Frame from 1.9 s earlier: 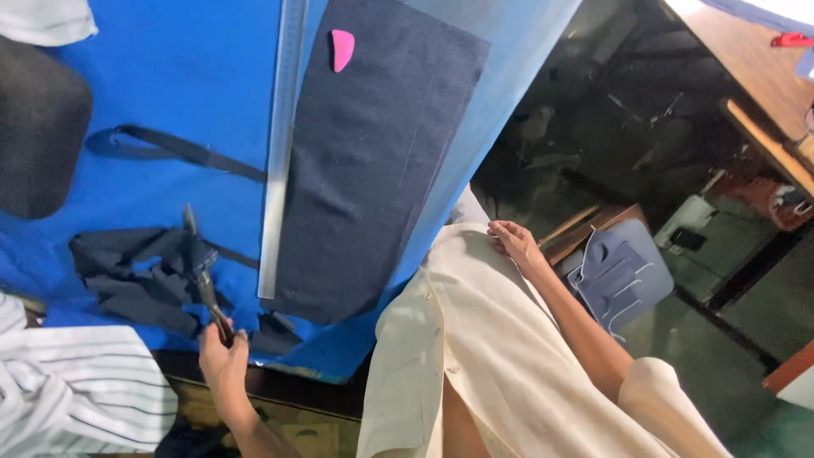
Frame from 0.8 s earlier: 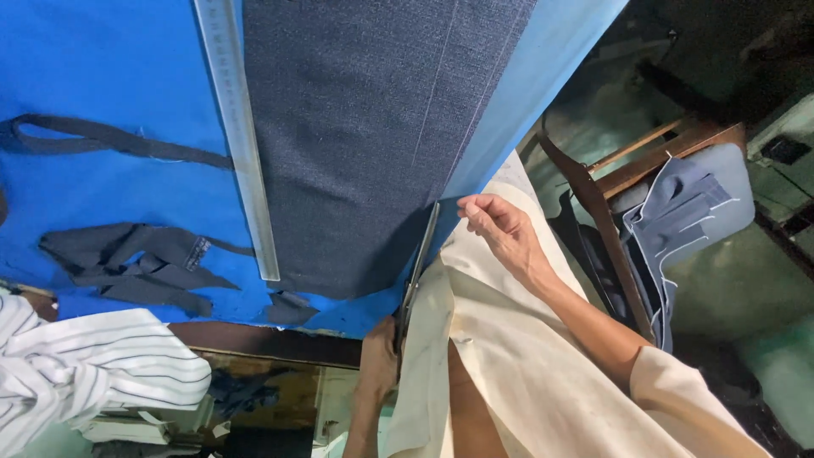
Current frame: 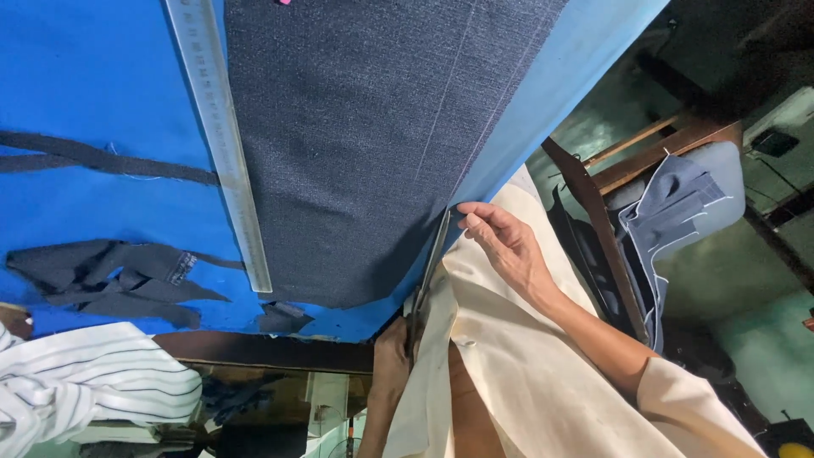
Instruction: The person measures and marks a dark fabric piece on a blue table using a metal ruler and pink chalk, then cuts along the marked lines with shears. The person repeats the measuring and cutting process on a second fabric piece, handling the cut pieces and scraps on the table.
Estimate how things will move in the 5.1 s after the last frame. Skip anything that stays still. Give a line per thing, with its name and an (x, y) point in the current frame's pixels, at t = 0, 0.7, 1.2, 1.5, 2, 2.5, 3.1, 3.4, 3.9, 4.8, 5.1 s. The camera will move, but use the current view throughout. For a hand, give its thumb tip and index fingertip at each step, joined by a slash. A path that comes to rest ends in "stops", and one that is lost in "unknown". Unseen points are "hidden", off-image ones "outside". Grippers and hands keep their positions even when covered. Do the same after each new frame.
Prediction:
large metal tailor shears: (424, 282) (420, 270) (419, 263) (416, 266) (413, 268) (416, 267) (420, 263) (423, 259) (426, 252) (436, 234) (440, 226)
large dark fabric panel: (362, 146) (360, 142) (362, 139) (360, 136) (360, 131) (367, 125) (364, 124) (367, 118) (370, 110) (376, 87) (378, 81)
left hand: (413, 331)/(407, 348) (408, 310)/(400, 321) (410, 303)/(409, 304) (408, 305)/(404, 311) (396, 304)/(397, 320) (411, 300)/(410, 306) (415, 297)/(406, 312) (418, 296)/(410, 308) (420, 292)/(415, 304) (435, 276)/(424, 288) (435, 272)/(422, 289)
right hand: (475, 221)/(459, 210) (473, 221)/(459, 210) (473, 220)/(459, 209) (472, 219)/(458, 209) (473, 217)/(458, 209) (466, 204)/(462, 183) (466, 196)/(463, 194) (467, 198)/(469, 197) (470, 198)/(469, 192) (480, 196)/(477, 193) (484, 197)/(487, 205)

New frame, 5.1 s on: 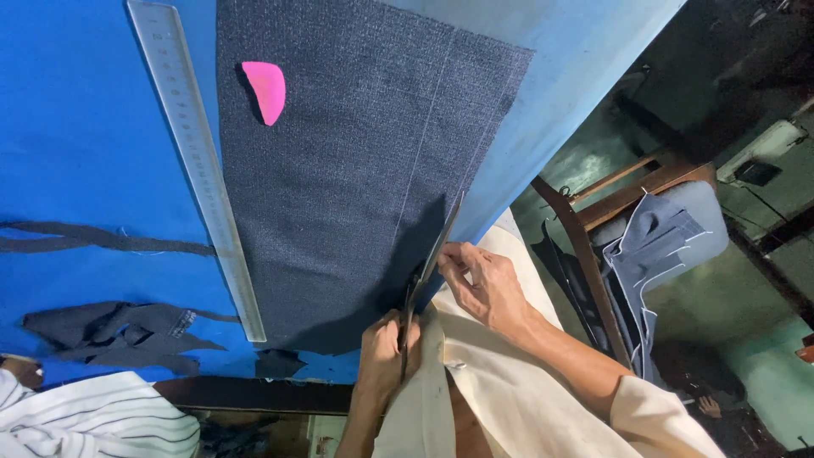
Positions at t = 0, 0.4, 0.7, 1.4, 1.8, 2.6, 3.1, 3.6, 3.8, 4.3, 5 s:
large metal tailor shears: (420, 282) (424, 270) (428, 265) (437, 248) (441, 237) (451, 218) (453, 211) (463, 238) (432, 269) (483, 240) (523, 215)
large dark fabric panel: (350, 184) (352, 184) (349, 187) (347, 194) (345, 199) (339, 209) (345, 210) (347, 198) (353, 190) (356, 196) (356, 196)
thin dark fabric trimming: hidden hidden hidden hidden hidden hidden hidden (547, 117) (619, 76) outside outside
left hand: (415, 326)/(403, 342) (422, 315)/(410, 332) (422, 311)/(411, 332) (431, 292)/(421, 311) (439, 279)/(430, 300) (449, 258)/(433, 286) (452, 254)/(434, 285) (432, 291)/(420, 309) (425, 328)/(421, 338) (486, 305)/(476, 334) (541, 278)/(517, 316)
right hand: (450, 267)/(454, 272) (449, 263)/(449, 260) (448, 259)/(449, 256) (454, 264)/(449, 258) (460, 258)/(455, 251) (459, 251)/(457, 250) (460, 250)/(455, 249) (575, 198)/(581, 225) (774, 90)/(762, 96) outside outside

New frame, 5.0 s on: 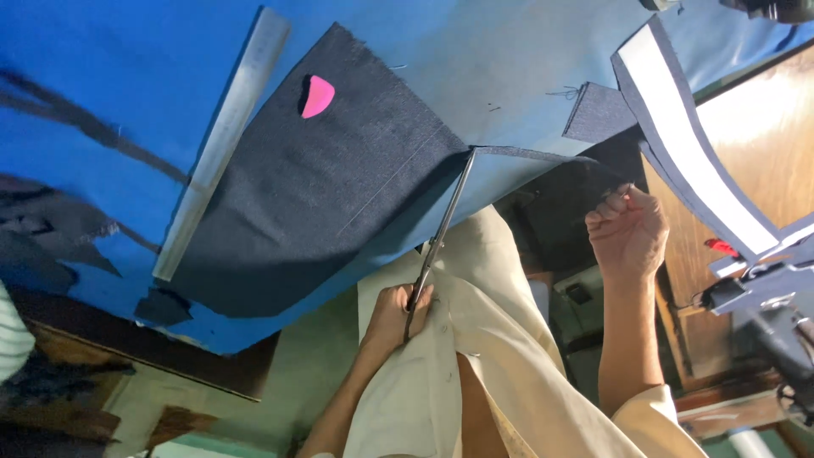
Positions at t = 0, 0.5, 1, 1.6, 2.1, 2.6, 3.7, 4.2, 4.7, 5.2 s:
large metal tailor shears: (434, 248) (306, 264) (156, 279) (49, 202) (209, 286) (395, 287) (405, 258) stops
large dark fabric panel: (315, 188) (315, 188) (304, 198) (257, 160) (240, 174) stops
pink tailor's chalk: (317, 95) (317, 95) (317, 95) (336, 40) (312, 33) stops
metal ruler: (219, 145) (219, 145) (219, 145) (163, 95) (125, 125) stops
left hand: (430, 291)/(406, 312) (318, 303)/(311, 319) (196, 286)/(206, 309) (86, 210)/(76, 233) (252, 301)/(275, 313) (420, 323)/(431, 330) (437, 286)/(447, 307) (440, 279)/(451, 297) stops
right hand: (631, 195)/(623, 201) (542, 301)/(545, 306) (337, 164)/(327, 121) (314, 55)/outside (416, 185)/(398, 155) (452, 159)/(432, 145) (437, 153)/(423, 157) (436, 153)/(427, 159) (438, 151)/(426, 157) (437, 145)/(421, 157)

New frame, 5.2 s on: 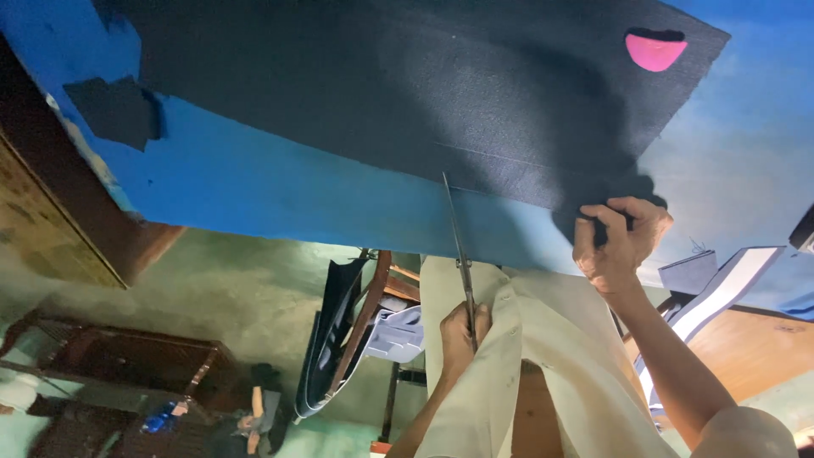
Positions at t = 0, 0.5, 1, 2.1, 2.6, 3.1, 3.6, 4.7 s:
large metal tailor shears: (463, 266) (447, 283) (395, 255) (353, 232) (370, 234) (366, 232) (364, 228) (356, 220)
large dark fabric panel: (420, 87) (420, 87) (420, 87) (473, 97) (466, 88) (476, 97) (481, 98) (483, 104)
left hand: (482, 307)/(478, 329) (458, 335)/(444, 351) (384, 300)/(375, 308) (337, 270)/(331, 269) (357, 271)/(347, 281) (354, 268)/(345, 274) (340, 272)/(329, 280) (319, 260)/(319, 273)
right hand: (603, 215)/(588, 215) (593, 212)/(602, 203) (512, 239)/(480, 234) (465, 188)/(442, 205) (454, 190)/(447, 193) (456, 185)/(445, 204) (459, 183)/(445, 204) (464, 183)/(446, 204)

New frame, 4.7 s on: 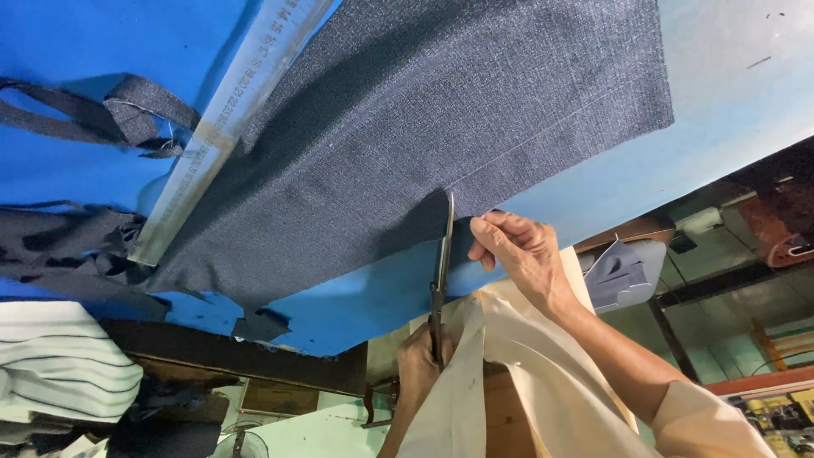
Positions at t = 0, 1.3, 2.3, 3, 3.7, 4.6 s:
large metal tailor shears: (438, 289) (410, 289) (386, 283) (363, 277) (363, 266) (364, 252)
large dark fabric panel: (426, 140) (432, 128) (431, 129) (423, 116) (416, 114) (412, 120)
left hand: (433, 346)/(437, 364) (402, 331)/(392, 360) (377, 323)/(361, 349) (338, 320)/(332, 334) (345, 308)/(329, 326) (351, 290)/(335, 310)
right hand: (475, 224)/(476, 256) (481, 222)/(481, 252) (483, 221)/(475, 237) (487, 223)/(476, 236) (486, 228)/(474, 246) (494, 217)/(486, 239)

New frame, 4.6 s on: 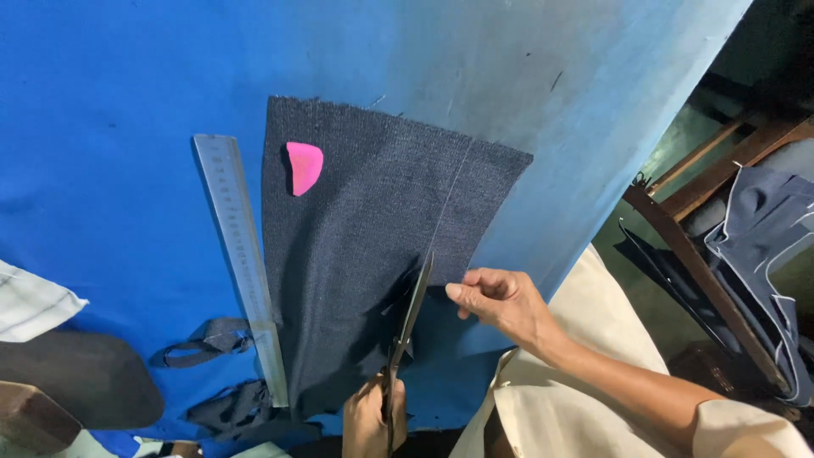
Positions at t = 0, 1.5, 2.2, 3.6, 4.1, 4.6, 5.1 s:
large metal tailor shears: (402, 342) (407, 320) (412, 308) (419, 287) (422, 279) stops
large dark fabric panel: (369, 242) (364, 246) (352, 258) (352, 266) stops
left hand: (400, 380)/(399, 399) (406, 354)/(404, 373) (411, 344)/(410, 358) (421, 326)/(418, 344) (426, 319)/(421, 339) (427, 321)/(421, 342) (423, 321)/(421, 347)

